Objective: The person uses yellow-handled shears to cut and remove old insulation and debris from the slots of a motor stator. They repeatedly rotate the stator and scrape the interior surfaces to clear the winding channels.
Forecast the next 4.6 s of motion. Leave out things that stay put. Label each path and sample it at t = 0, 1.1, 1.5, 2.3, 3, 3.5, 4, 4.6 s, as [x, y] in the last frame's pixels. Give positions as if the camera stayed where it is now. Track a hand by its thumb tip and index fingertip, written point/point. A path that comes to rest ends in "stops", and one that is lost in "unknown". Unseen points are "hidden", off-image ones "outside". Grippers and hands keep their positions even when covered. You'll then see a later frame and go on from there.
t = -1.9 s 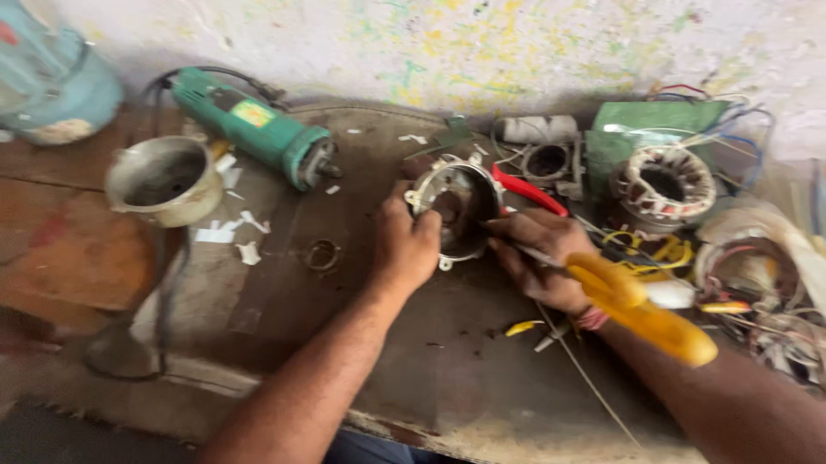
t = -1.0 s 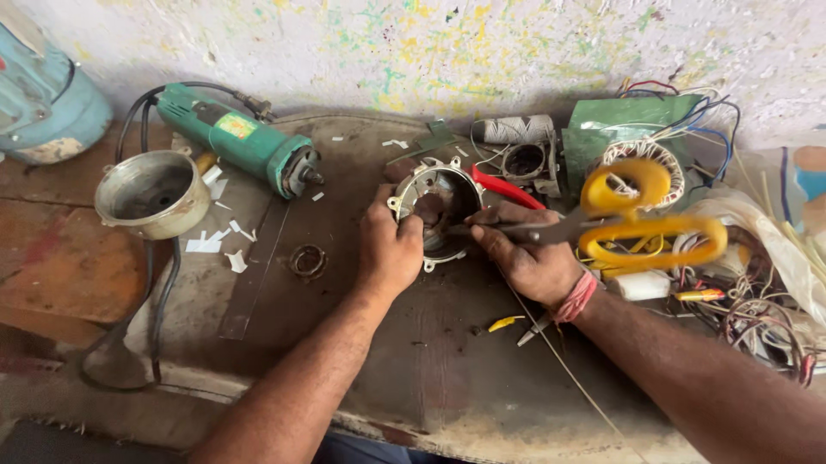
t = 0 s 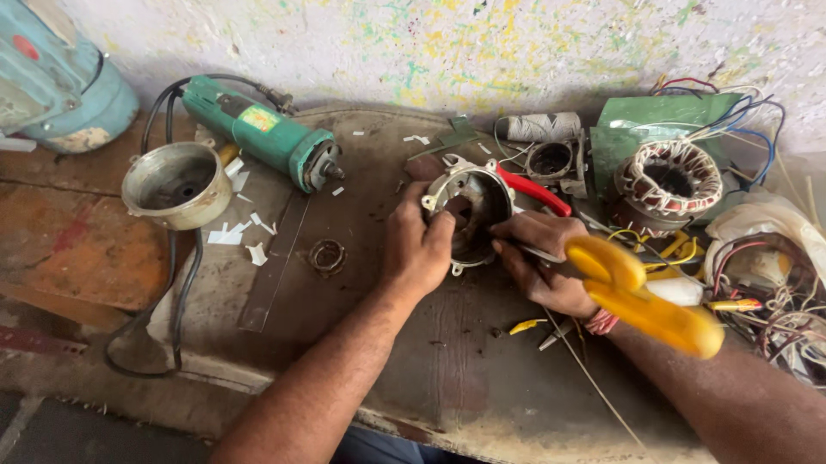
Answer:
yellow-handled scissors: [587, 271] [605, 237] [591, 238] [596, 241] [563, 275] [628, 246] [610, 271] [574, 322]
round metal motor end cover with centre hole: [469, 214] [479, 221] stops
left hand: [443, 212]/[442, 189] [453, 215]/[446, 179] [455, 218]/[447, 180] stops
right hand: [500, 243]/[498, 231] [502, 256]/[501, 249] [492, 257]/[495, 249] [500, 262]/[497, 252] [501, 270]/[512, 255] [531, 248]/[533, 237] [526, 267]/[512, 256] [518, 284]/[513, 273]

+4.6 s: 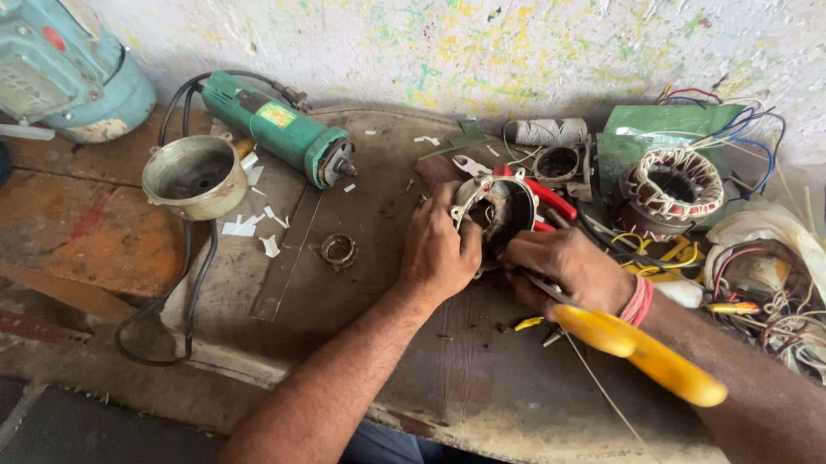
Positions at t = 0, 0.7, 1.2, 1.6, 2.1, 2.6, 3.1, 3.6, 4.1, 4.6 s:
yellow-handled scissors: [583, 318] [584, 314] [610, 251] [607, 251] [796, 181] [729, 189] [697, 174] [617, 219] [606, 247] [612, 217]
round metal motor end cover with centre hole: [494, 220] [496, 221] [494, 223] [496, 222] [495, 232] [465, 241] [500, 213] [493, 211] [494, 216] [491, 220]
left hand: [469, 220]/[465, 187] [468, 219]/[465, 187] [467, 221]/[464, 187] [469, 224]/[465, 191] [489, 261]/[482, 212] [455, 253]/[457, 206] [524, 197]/[502, 176] [488, 165]/[495, 173] [501, 188]/[503, 174] [496, 188]/[502, 175]
right hand: [529, 281]/[524, 270] [527, 281]/[529, 271] [514, 267]/[516, 257] [513, 271]/[518, 262] [650, 178]/[640, 174] [592, 205]/[584, 199] [577, 208]/[569, 214] [532, 232]/[527, 220] [529, 252]/[519, 240] [520, 250]/[518, 244]

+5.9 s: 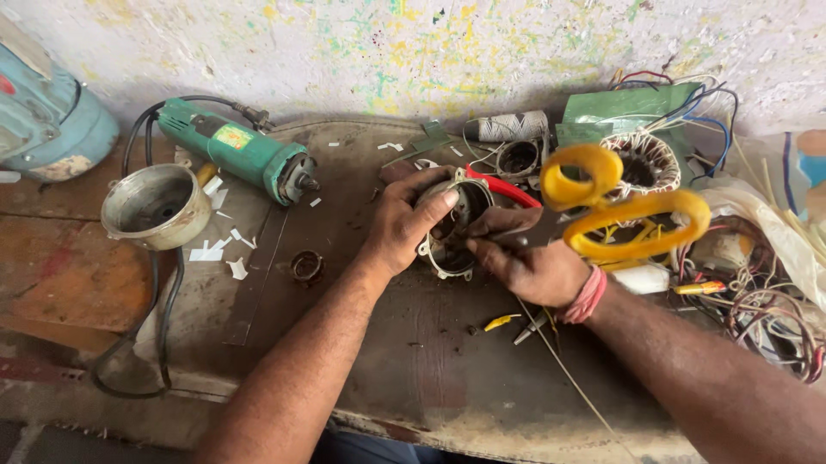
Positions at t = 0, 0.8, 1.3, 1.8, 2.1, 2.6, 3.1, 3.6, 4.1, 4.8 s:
yellow-handled scissors: [561, 223] [544, 202] outside outside [788, 388] [607, 369] [518, 340] [519, 338] [520, 322] [527, 308]
round metal motor end cover with centre hole: [456, 224] [457, 227] [444, 237] [457, 254] [459, 249] [462, 244] [458, 235] stops
left hand: [449, 197]/[458, 178] [442, 196]/[457, 179] [437, 205]/[449, 186] [442, 224]/[464, 194] [439, 212]/[463, 191] [437, 201]/[462, 187] [428, 184]/[458, 199] [433, 185]/[459, 201] [433, 187]/[462, 198] [429, 187]/[460, 194]
right hand: [477, 240]/[477, 238] [471, 243]/[474, 237] outside outside [667, 333]/[618, 310] [495, 314]/[494, 279] [447, 289]/[436, 260] [447, 294]/[439, 269] [458, 271]/[453, 245] [451, 262]/[445, 242]

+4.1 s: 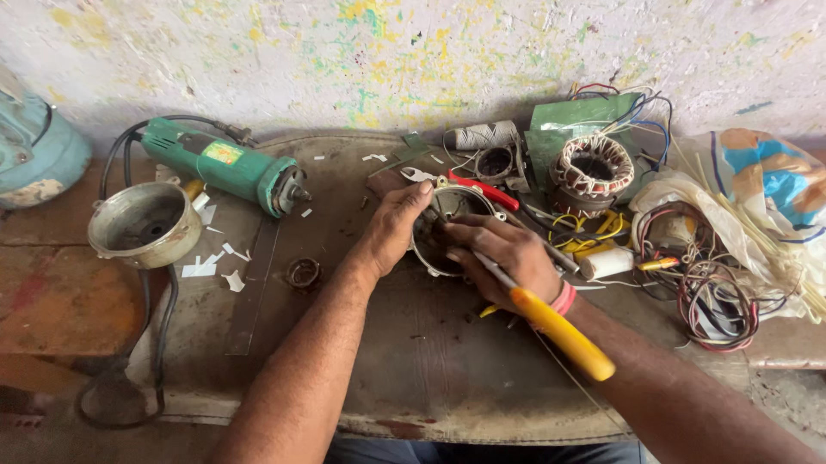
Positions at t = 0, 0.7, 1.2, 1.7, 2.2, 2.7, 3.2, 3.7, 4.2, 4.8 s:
yellow-handled scissors: [516, 293] [521, 280] [526, 296] [531, 291] [524, 287] [529, 278] [536, 278] [539, 282] [532, 280] [535, 294]
right hand: [458, 255]/[453, 232] [451, 248]/[446, 230] [458, 256]/[451, 241] [463, 250]/[458, 233] [463, 244]/[459, 225] [463, 238]/[460, 222] [469, 231]/[468, 210] [471, 232]/[467, 216] [466, 234]/[464, 217] [454, 263]/[447, 248]

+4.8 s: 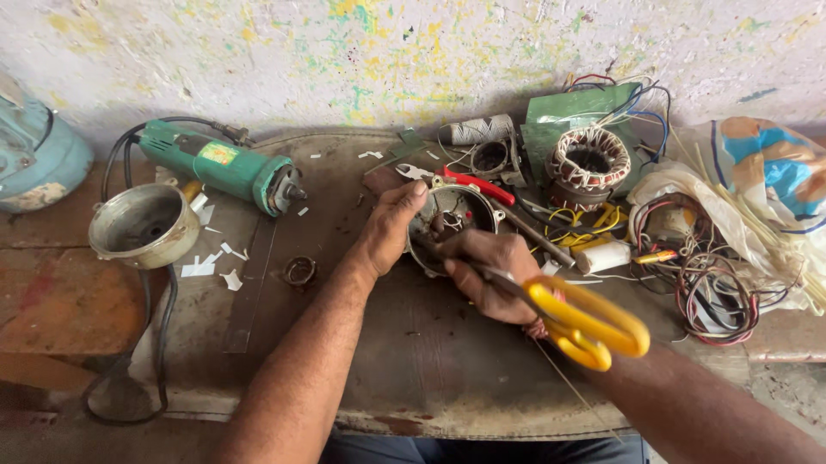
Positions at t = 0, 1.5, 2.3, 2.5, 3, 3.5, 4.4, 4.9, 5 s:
yellow-handled scissors: [529, 291] [550, 275] [547, 275] [545, 265] [544, 262] [536, 277] [541, 279] [551, 280] [534, 273]
left hand: [420, 184]/[445, 202] [440, 201]/[458, 188] [443, 202]/[463, 189] [441, 204]/[464, 189] [444, 204]/[465, 188] [444, 202]/[465, 196] [445, 204]/[465, 193] stops
right hand: [448, 260]/[440, 246] [468, 263]/[450, 250] [463, 261]/[453, 261] [463, 253]/[467, 256] [460, 254]/[460, 255] [460, 260]/[454, 251] [473, 270]/[476, 272] [472, 262]/[489, 264] [466, 260]/[481, 261]

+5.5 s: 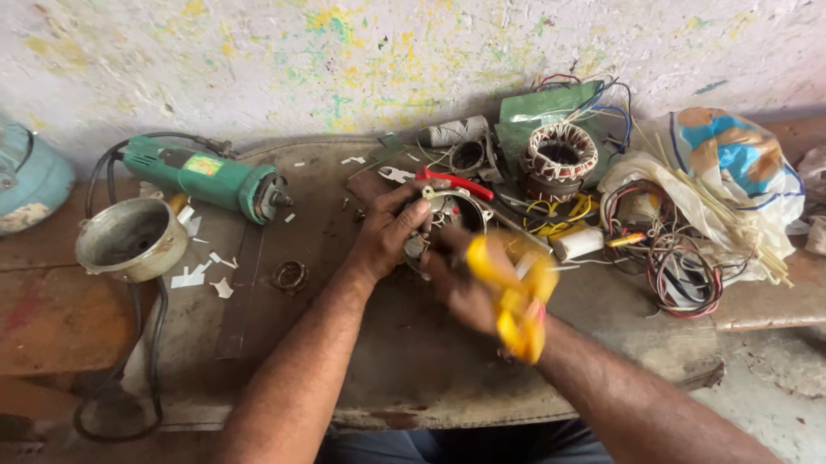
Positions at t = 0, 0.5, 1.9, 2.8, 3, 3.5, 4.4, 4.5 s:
yellow-handled scissors: [488, 277] [538, 254] [536, 157] [556, 139] [557, 137] [580, 124] [596, 78] [594, 81]
round metal motor end cover with centre hole: [443, 233] [444, 232] [451, 206] [454, 237] stops
left hand: [425, 204]/[440, 191] [423, 203]/[441, 190] [452, 240]/[455, 181] [417, 178]/[420, 188] [403, 176]/[402, 186] [397, 183]/[386, 147] [364, 176]/[365, 170] [394, 194]/[394, 173]
right hand: [436, 262]/[446, 258] [455, 246]/[458, 246] [458, 134]/[440, 144] [477, 144]/[449, 163] [481, 135]/[455, 161] [507, 117]/[476, 145] [538, 88]/[525, 96] [538, 91]/[532, 91]

